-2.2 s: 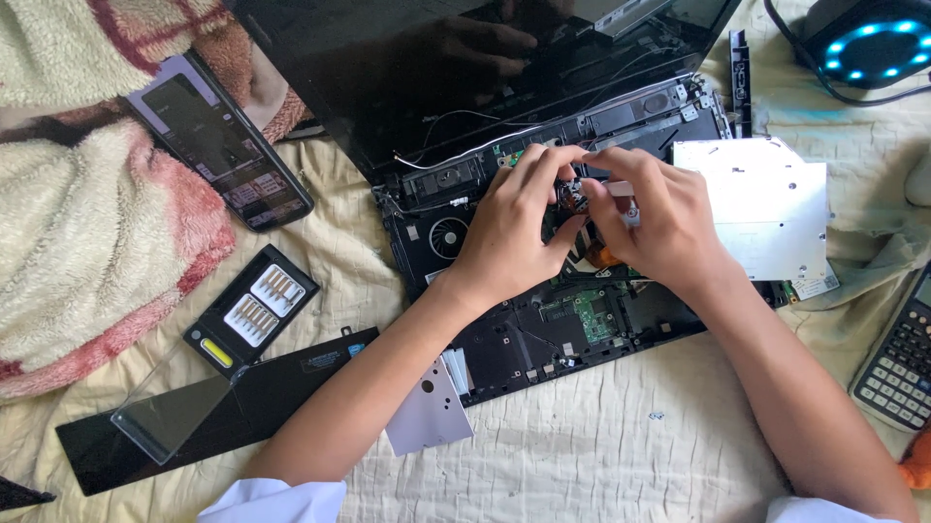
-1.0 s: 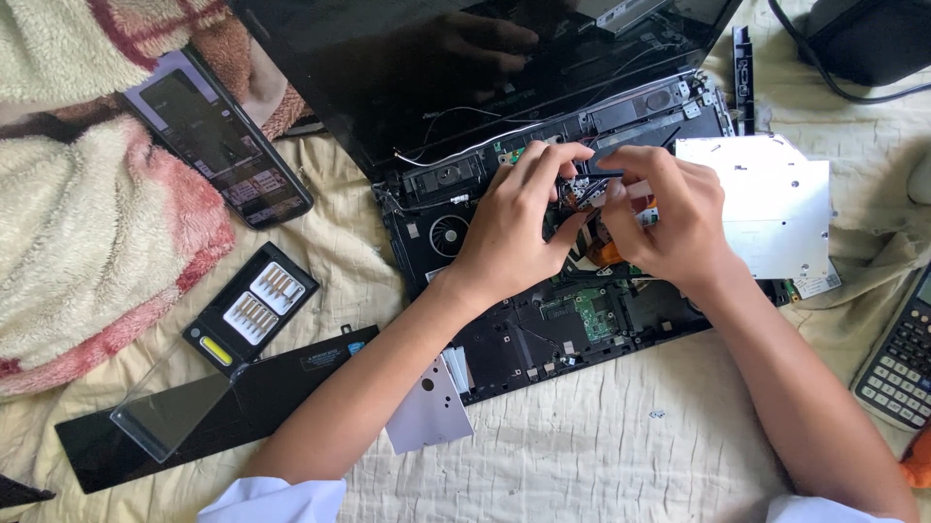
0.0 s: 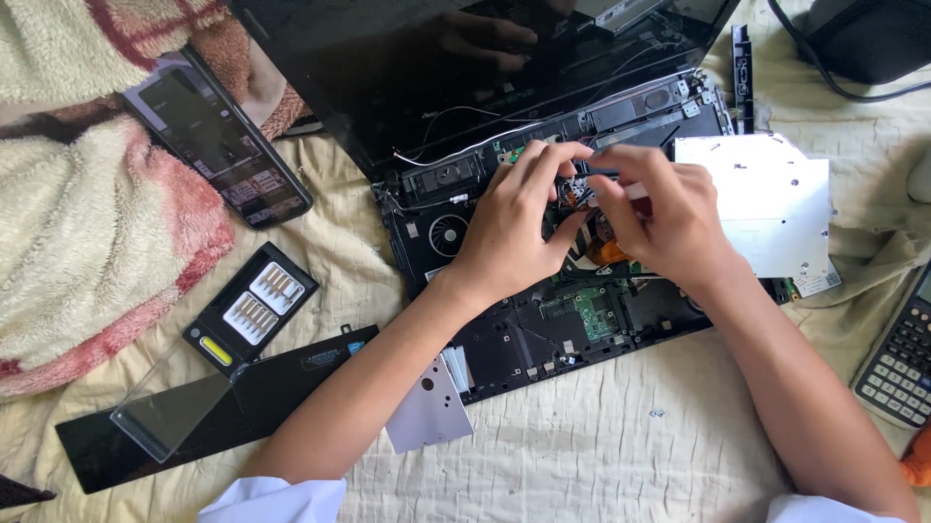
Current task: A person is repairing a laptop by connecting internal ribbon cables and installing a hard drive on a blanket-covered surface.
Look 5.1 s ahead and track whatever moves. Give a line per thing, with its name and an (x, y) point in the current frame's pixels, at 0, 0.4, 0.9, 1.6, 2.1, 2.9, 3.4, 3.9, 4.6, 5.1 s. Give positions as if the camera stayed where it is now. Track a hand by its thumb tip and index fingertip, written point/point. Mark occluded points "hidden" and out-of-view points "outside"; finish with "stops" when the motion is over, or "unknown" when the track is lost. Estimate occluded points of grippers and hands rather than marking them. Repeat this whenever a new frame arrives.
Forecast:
small silver precision screwdriver: (634, 190) (634, 187) (632, 185) (625, 201) (662, 175) (643, 184) (633, 191) (621, 190) (646, 183) (630, 192)
right hand: (601, 174)/(591, 153) (613, 168)/(601, 145) (609, 172)/(604, 144) (604, 186)/(583, 170) (645, 153)/(627, 136) (619, 160)/(614, 137) (608, 173)/(597, 152) (602, 180)/(591, 145) (623, 157)/(611, 140) (599, 171)/(594, 156)

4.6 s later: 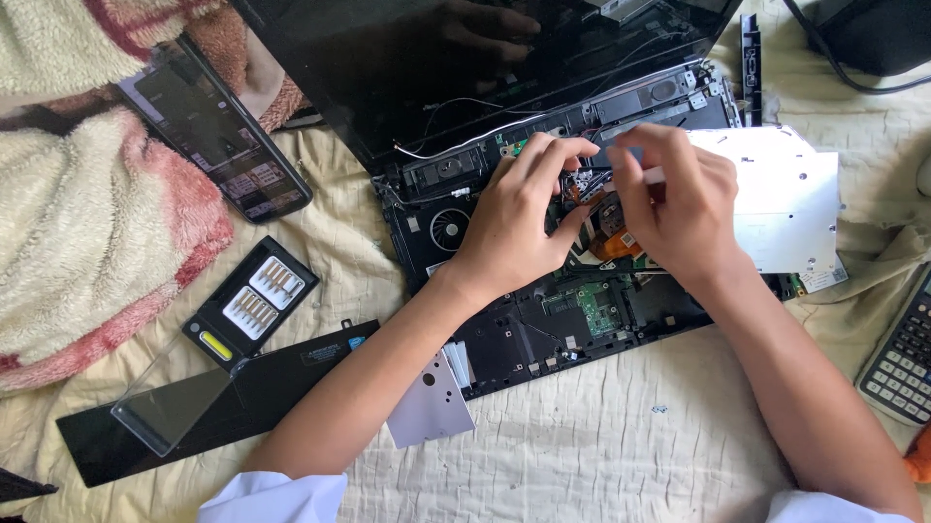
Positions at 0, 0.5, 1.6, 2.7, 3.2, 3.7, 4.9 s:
small silver precision screwdriver: (652, 176) (635, 186) (643, 174) (642, 172) (642, 169) (641, 170) (668, 189)
right hand: (629, 149)/(616, 132) (604, 164)/(598, 148) (625, 157)/(610, 142) (620, 160)/(617, 125) (619, 160)/(621, 121) (621, 160)/(620, 123) (629, 190)/(637, 163)

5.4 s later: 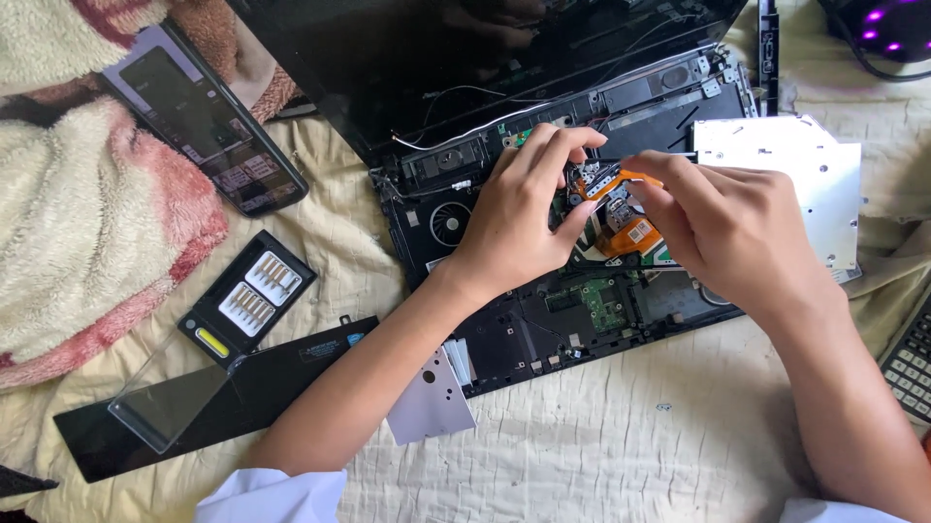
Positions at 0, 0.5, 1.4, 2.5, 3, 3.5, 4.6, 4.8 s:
small silver precision screwdriver: (678, 187) (676, 190) (681, 190) (681, 205) (677, 205) hidden hidden hidden
right hand: (635, 188)/(632, 170) (641, 188)/(640, 161) (653, 191)/(638, 164) (655, 207)/(634, 178) (649, 210)/(627, 177) (632, 215)/(628, 187) (641, 216)/(625, 191) (642, 221)/(621, 184)

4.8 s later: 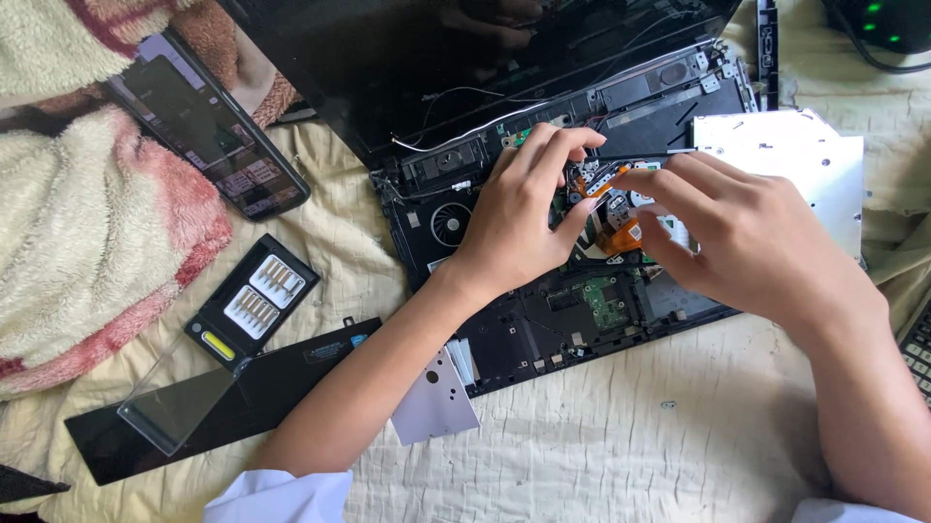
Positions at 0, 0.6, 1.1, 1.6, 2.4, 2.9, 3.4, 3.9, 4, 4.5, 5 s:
small silver precision screwdriver: hidden hidden hidden hidden hidden hidden hidden (676, 212) (679, 208) (692, 201) (685, 201)
optical drive mechanism with orange ribbon cable: (618, 208) (617, 209) (617, 208) (616, 209) (623, 212) (625, 224) stops
left hand: (588, 202)/(599, 147) (587, 202)/(598, 148) (589, 201)/(599, 147) (589, 203)/(598, 146) (593, 203)/(600, 148) (604, 209)/(606, 160) (625, 217)/(609, 161) (626, 217)/(610, 162) (625, 218)/(610, 166) (616, 212)/(609, 164) (618, 213)/(608, 165)
right hand: (641, 217)/(620, 181) (644, 208)/(623, 187) (645, 210)/(621, 180) (631, 212)/(627, 186) (653, 219)/(624, 188) (649, 223)/(625, 186) (651, 222)/(622, 182) (648, 221)/(628, 177) (638, 213)/(638, 186) (648, 203)/(645, 174) (647, 203)/(638, 173)

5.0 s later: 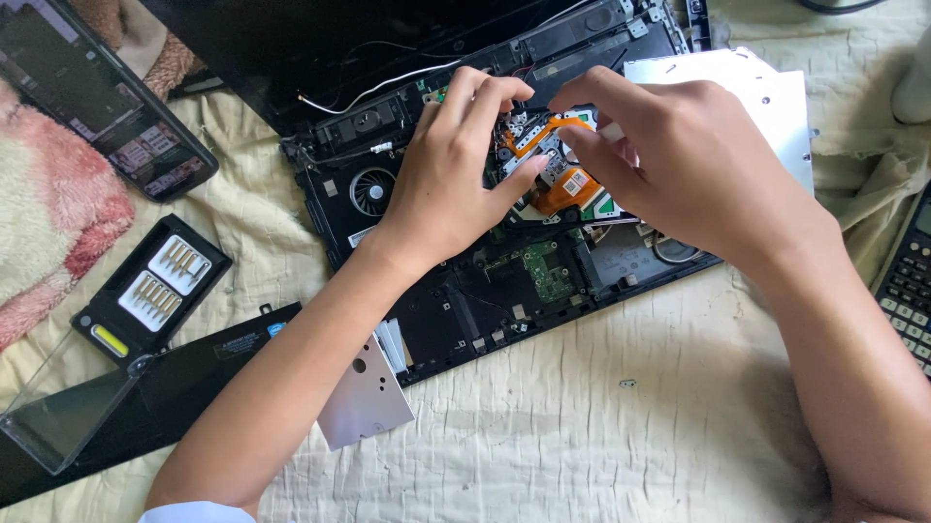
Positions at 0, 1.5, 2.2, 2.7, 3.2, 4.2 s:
right hand: (572, 138)/(559, 106) (571, 141)/(563, 109) (568, 143)/(564, 106) (569, 142)/(559, 109) (560, 139)/(567, 112) (570, 142)/(572, 122)

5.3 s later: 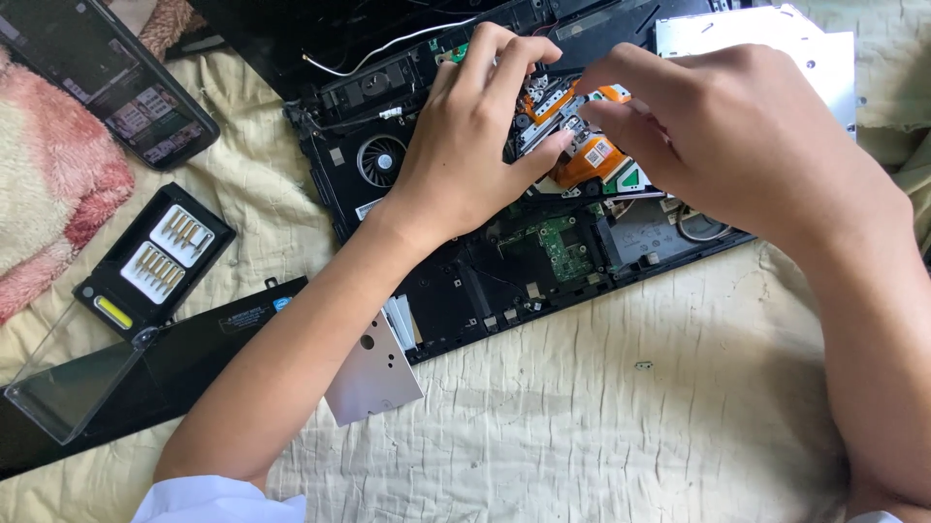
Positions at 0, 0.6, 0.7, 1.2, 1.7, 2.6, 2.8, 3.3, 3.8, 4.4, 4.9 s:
small silver precision screwdriver: hidden (628, 109) (629, 109) (631, 111) (633, 113) (635, 114) (624, 119) (621, 125) (606, 119) (619, 119) (606, 129)
left hand: (571, 131)/(554, 64) (572, 128)/(553, 62) (566, 129)/(552, 65) (535, 106)/(550, 66) (554, 123)/(552, 68) stops
right hand: (601, 113)/(596, 82) (602, 118)/(582, 80) (597, 115)/(635, 111) (597, 125)/(628, 115) (602, 121)/(582, 77) (588, 119)/(582, 83) (580, 128)/(577, 92) (576, 131)/(573, 98) (592, 127)/(566, 91) (576, 127)/(576, 105) (593, 137)/(560, 108)

